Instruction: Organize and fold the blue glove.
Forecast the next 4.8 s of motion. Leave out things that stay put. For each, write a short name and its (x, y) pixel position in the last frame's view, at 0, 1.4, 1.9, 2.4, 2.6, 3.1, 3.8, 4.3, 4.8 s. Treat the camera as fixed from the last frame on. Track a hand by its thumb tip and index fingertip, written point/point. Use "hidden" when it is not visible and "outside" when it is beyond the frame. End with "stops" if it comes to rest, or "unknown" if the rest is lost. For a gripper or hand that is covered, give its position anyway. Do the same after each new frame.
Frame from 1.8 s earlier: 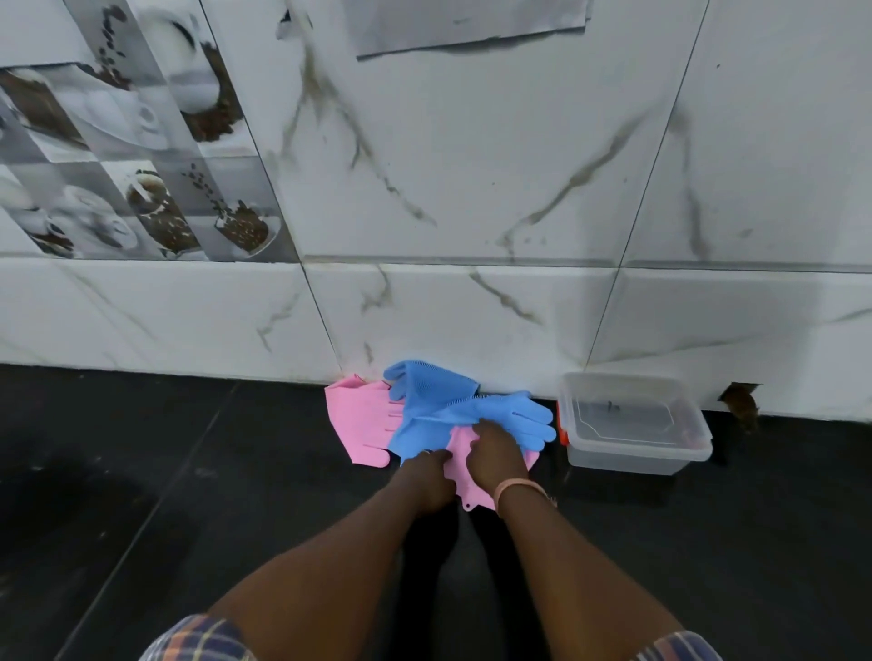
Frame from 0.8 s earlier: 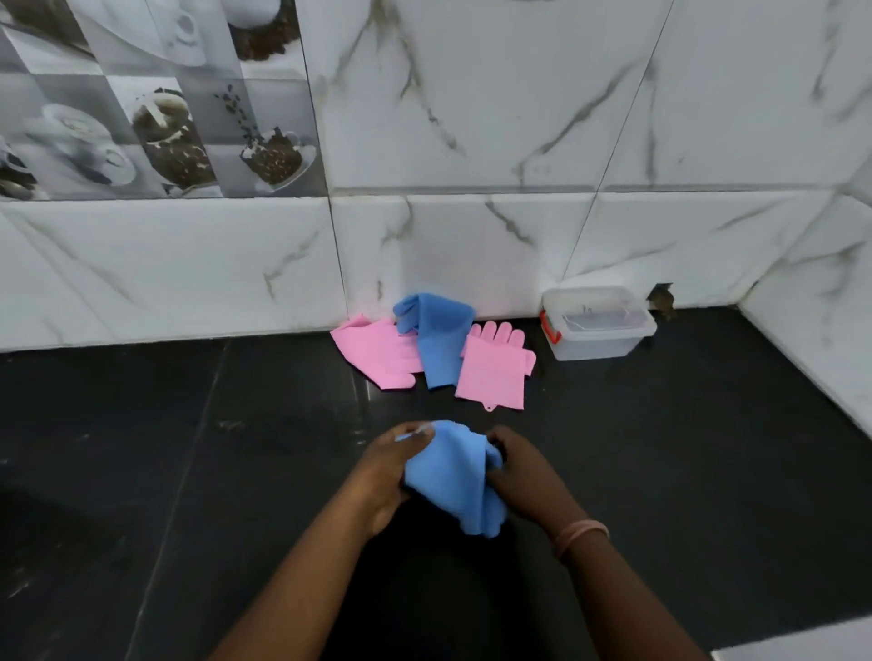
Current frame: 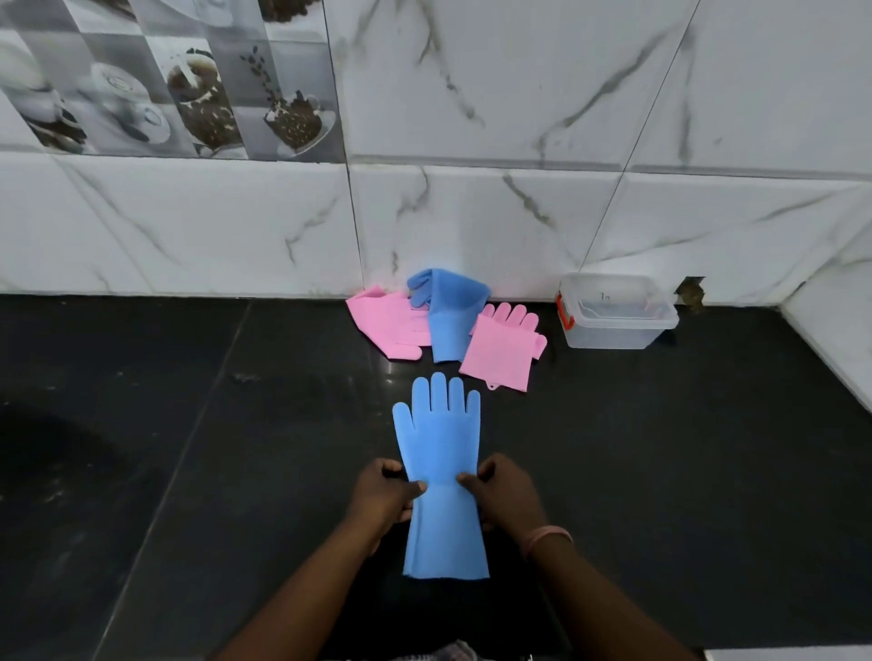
blue silicone glove: (443, 477) (459, 480) (499, 448) stops
blue silicone glove: (451, 307) (451, 307) (451, 307) (451, 307) (451, 307) (451, 307) (451, 390) (486, 434) (449, 487)
pink silicone glove: (503, 349) (503, 349) (553, 364) (619, 405) (603, 430) (591, 426) stops
left hand: (424, 485)/(408, 474) (442, 450)/(431, 429) (436, 400)/(470, 429) (624, 395)/(639, 358) (607, 411)/(616, 381) (486, 381)/(490, 366) (436, 323)/(488, 335) (514, 448)/(477, 392) (426, 456)/(430, 450)
right hand: (461, 475)/(479, 483) (520, 387)/(517, 382) (601, 325)/(609, 331) (652, 356)/(646, 358) (621, 381)/(620, 366) (526, 354)/(515, 345) (488, 391)/(490, 399) (490, 408)/(483, 398) (468, 442)/(467, 440)

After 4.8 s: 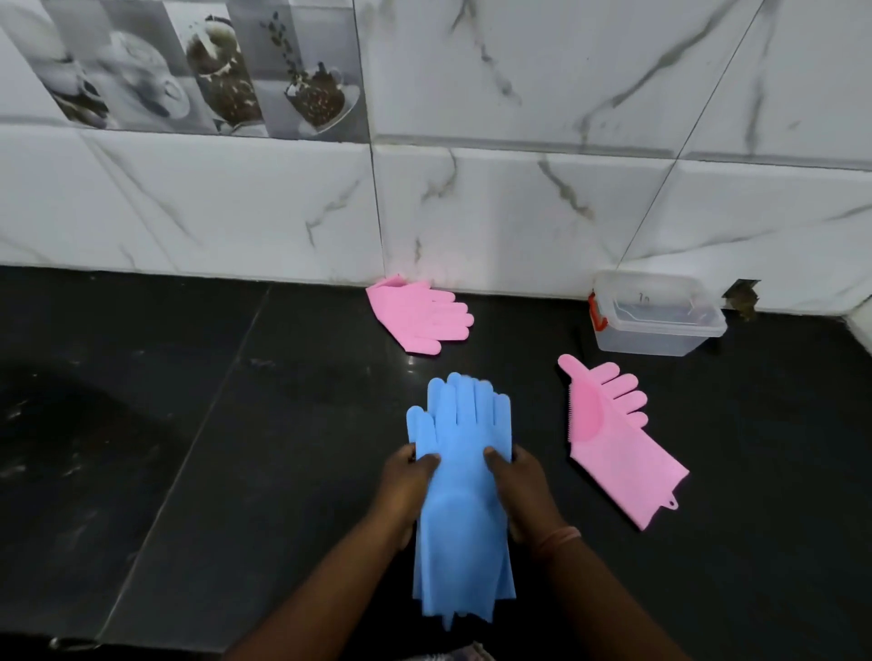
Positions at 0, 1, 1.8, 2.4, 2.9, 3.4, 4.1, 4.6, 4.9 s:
blue silicone glove: (422, 545) (422, 545) (449, 583) (482, 578) (510, 575) (451, 592) (429, 558) hidden hidden
blue silicone glove: (462, 491) (459, 483) (455, 475) stops
left hand: (438, 459)/(443, 452) (444, 436)/(446, 415) (418, 462)/(398, 450) (427, 549)/(414, 544) (425, 447)/(415, 452) (427, 442)/(423, 451) (449, 490)/(421, 479) (433, 513)/(415, 511) (432, 485)/(414, 480)
right hand: (484, 447)/(483, 444) (480, 429)/(485, 409) (488, 454)/(511, 434) (484, 543)/(504, 520) (482, 448)/(497, 441) (493, 420)/(497, 421) (483, 465)/(505, 458) (490, 509)/(510, 505) (487, 480)/(511, 485)

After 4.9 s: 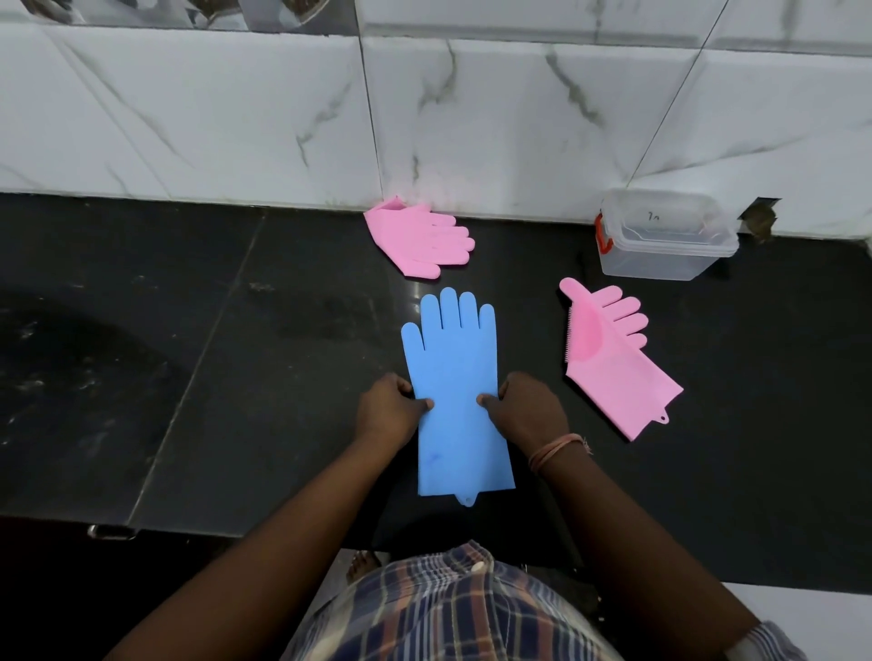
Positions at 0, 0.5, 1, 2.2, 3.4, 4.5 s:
blue silicone glove: (456, 393) (456, 394) (456, 388) (456, 393) (457, 393) (453, 373)
left hand: (429, 399)/(412, 395) (436, 352)/(418, 351) (431, 345)/(414, 343) (439, 437)/(416, 432) (420, 424)/(433, 412) (435, 398)/(445, 390)
right hand: (483, 394)/(505, 399) (477, 338)/(489, 340) (482, 333)/(487, 332) (487, 426)/(501, 419) (507, 416)/(489, 409) (501, 382)/(497, 382)

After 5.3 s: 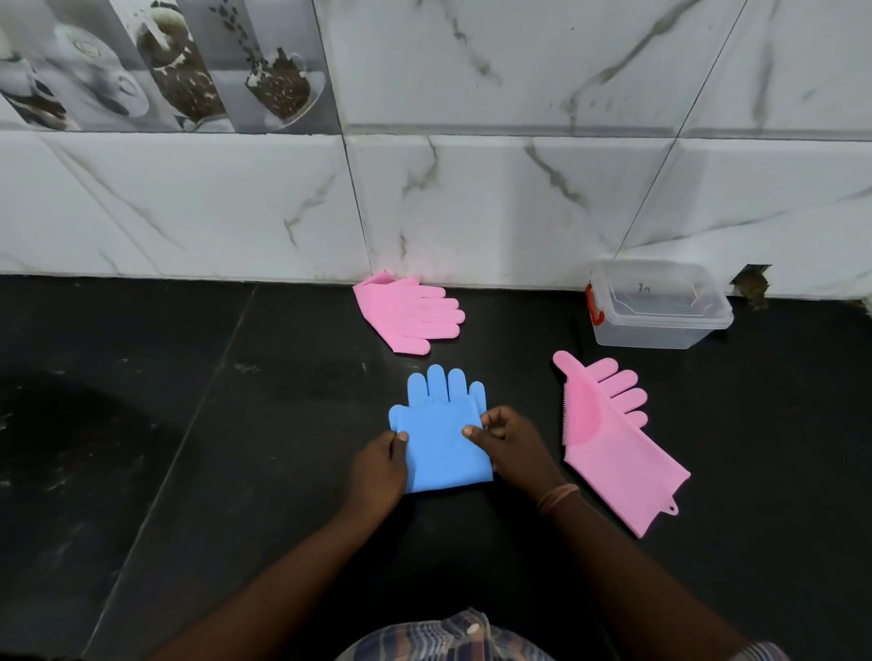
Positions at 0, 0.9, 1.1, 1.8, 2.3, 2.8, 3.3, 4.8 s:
blue silicone glove: hidden hidden hidden hidden hidden (454, 475) (455, 480) (338, 440)
blue silicone glove: (440, 436) (443, 425) (447, 425) (448, 423) (449, 407) (455, 464) (456, 466) (339, 427)
left hand: (399, 430)/(403, 458) (412, 409)/(398, 421) (420, 416)/(409, 403) (431, 421)/(400, 383) (428, 411)/(428, 399) (422, 469)/(442, 456) (418, 451)/(429, 423) (293, 418)/(307, 418)
right hand: (464, 429)/(482, 434) (472, 408)/(493, 415) (468, 410)/(493, 404) (468, 408)/(490, 397) (469, 402)/(480, 383) (487, 492)/(476, 476) (486, 446)/(485, 424) (344, 438)/(354, 408)

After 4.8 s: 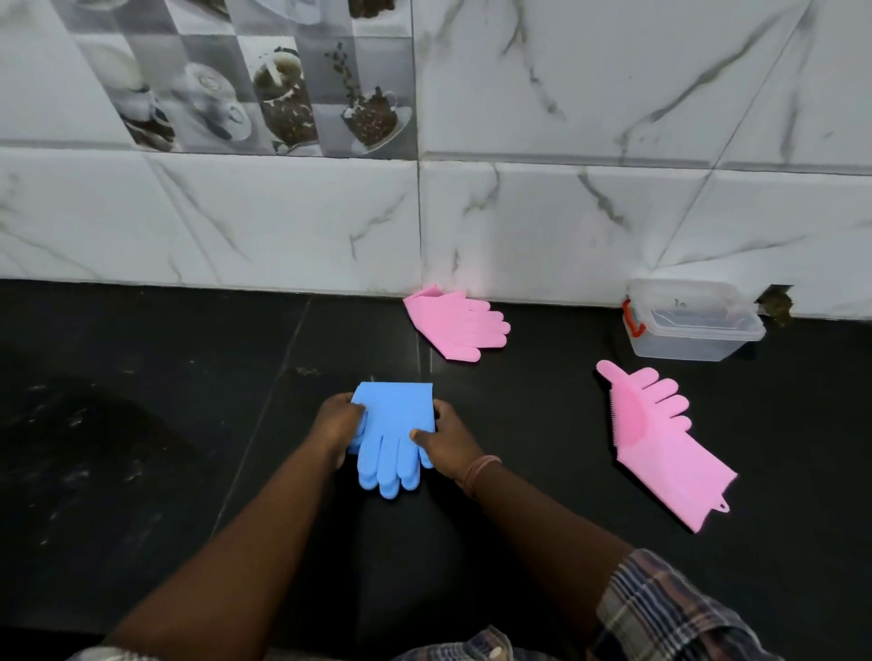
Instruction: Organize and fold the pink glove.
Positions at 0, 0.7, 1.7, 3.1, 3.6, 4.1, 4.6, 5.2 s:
pink silicone glove: (662, 442) (668, 439) (666, 445) (623, 477) (649, 467) (637, 373) stops
pink silicone glove: (455, 323) (455, 323) (455, 323) (455, 323) (455, 323) (455, 323) (483, 288) (539, 463)
left hand: (362, 415)/(375, 415) (444, 410)/(453, 389) (541, 379)/(549, 374) (525, 450)/(518, 416) (522, 449)/(530, 427) (467, 385)/(478, 376) (493, 350)/(524, 357) (505, 376)/(556, 394)
right hand: (415, 433)/(420, 407) (622, 456)/(631, 429) (629, 395)/(645, 384) (584, 462)/(584, 443) (536, 412)/(529, 387) (473, 379)/(472, 368) (619, 227)/(603, 218) (579, 386)/(555, 407)

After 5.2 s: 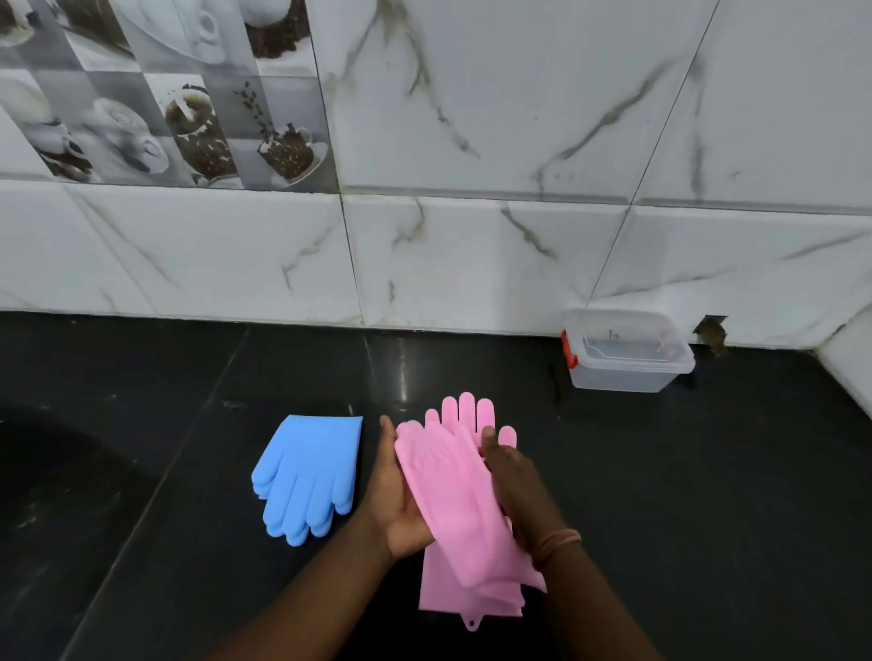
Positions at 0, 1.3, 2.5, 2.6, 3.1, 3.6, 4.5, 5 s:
pink silicone glove: (470, 429) (470, 429) (420, 606) (415, 619) hidden hidden hidden hidden
left hand: (413, 416)/(468, 433) (447, 442)/(444, 432) (439, 496)/(422, 469) (443, 520)/(424, 486) (436, 569)/(421, 556) (440, 576)/(417, 573) (419, 533)/(442, 518) unknown
right hand: (489, 426)/(471, 446) (486, 464)/(492, 445) (484, 492)/(507, 488) (483, 512)/(509, 501) (504, 566)/(511, 547) (508, 566)/(524, 565) (514, 541)/(490, 527) (523, 543)/(509, 539)

